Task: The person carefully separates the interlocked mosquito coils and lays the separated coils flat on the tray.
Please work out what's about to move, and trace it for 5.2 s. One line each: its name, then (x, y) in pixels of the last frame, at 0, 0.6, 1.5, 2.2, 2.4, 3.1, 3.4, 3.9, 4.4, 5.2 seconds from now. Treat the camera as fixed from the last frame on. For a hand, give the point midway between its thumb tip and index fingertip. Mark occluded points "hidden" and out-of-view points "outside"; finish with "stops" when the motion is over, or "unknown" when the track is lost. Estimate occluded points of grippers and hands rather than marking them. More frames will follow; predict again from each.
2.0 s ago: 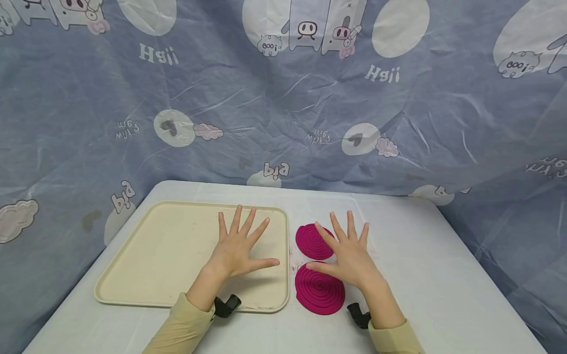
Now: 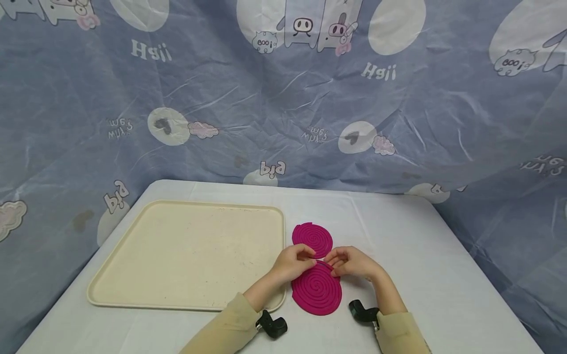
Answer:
magenta spiral mosquito coil: (316, 288) (317, 285) (293, 240) (288, 224) (288, 222) (287, 219) (290, 219) (292, 219) (290, 219) (292, 223)
magenta spiral mosquito coil: (316, 288) (317, 285) (293, 240) (289, 224) (289, 222) (288, 219) (290, 219) (293, 219) (290, 219) (293, 223)
left hand: (321, 259) (317, 261) (286, 223) (288, 224) (290, 223) (291, 220) (294, 221) stops
right hand: (335, 269) (336, 263) (312, 237) (301, 227) (298, 223) (297, 220) (300, 220) stops

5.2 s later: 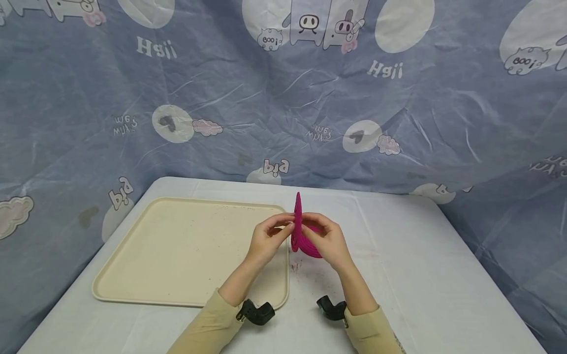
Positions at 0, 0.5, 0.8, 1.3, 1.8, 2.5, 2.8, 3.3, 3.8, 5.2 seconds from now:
magenta spiral mosquito coil: (297, 222) (296, 229) (296, 231) (297, 234) stops
magenta spiral mosquito coil: (298, 222) (297, 229) (296, 231) (298, 234) stops
right hand: (307, 223) (305, 229) (305, 230) (307, 233) (308, 233) (305, 235) (304, 229) stops

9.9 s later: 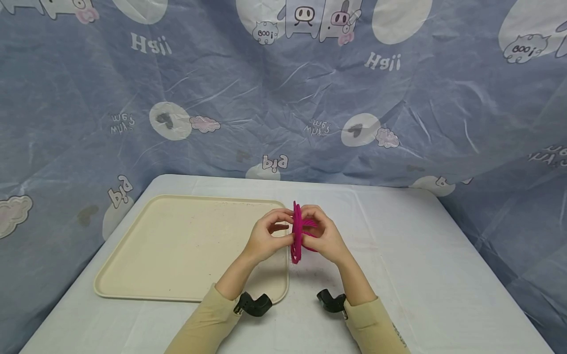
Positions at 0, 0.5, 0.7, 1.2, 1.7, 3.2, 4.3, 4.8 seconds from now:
left hand: (301, 230) (300, 230) (300, 230) (301, 229) (301, 232) (299, 230) (295, 225) (285, 228)
right hand: (305, 229) (304, 228) (304, 228) (305, 227) (305, 230) (304, 228) (307, 220) (313, 221)

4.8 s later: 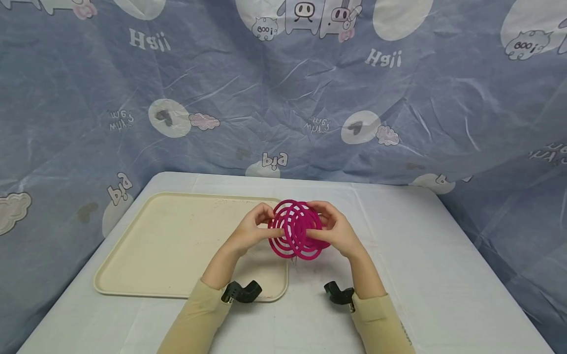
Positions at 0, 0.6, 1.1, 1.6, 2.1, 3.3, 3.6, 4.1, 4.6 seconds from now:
magenta spiral mosquito coil: (286, 229) (276, 234) (271, 246) (272, 239) (272, 238) (272, 246) (273, 242) (275, 233) (271, 250)
magenta spiral mosquito coil: (304, 231) (306, 236) (300, 254) (301, 246) (301, 245) (303, 255) (303, 250) (303, 241) (307, 258)
left hand: (284, 225) (276, 224) (275, 234) (277, 226) (277, 224) (279, 234) (279, 228) (279, 219) (279, 235)
right hand: (313, 219) (319, 219) (313, 237) (314, 227) (315, 226) (314, 237) (314, 231) (316, 223) (315, 237)

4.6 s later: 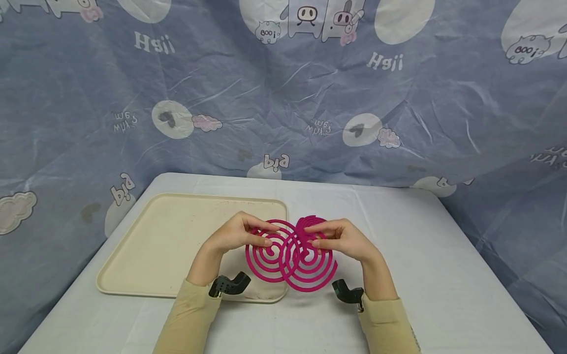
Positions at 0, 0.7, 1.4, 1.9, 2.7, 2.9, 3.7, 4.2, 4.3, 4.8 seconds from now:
magenta spiral mosquito coil: (273, 251) (278, 233) (283, 219) (278, 221) (281, 224) (283, 217) (278, 247) (281, 232) (281, 227) (283, 220)
magenta spiral mosquito coil: (308, 259) (305, 240) (305, 226) (311, 226) (304, 228) (306, 219) (310, 252) (309, 233) (307, 229) (311, 220)
left hand: (281, 236) (283, 219) (282, 204) (282, 213) (287, 216) (286, 209) (291, 236) (290, 218) (288, 214) (286, 210)
right hand: (317, 238) (319, 222) (325, 209) (328, 211) (320, 216) (324, 208) (319, 238) (319, 220) (320, 217) (322, 214)

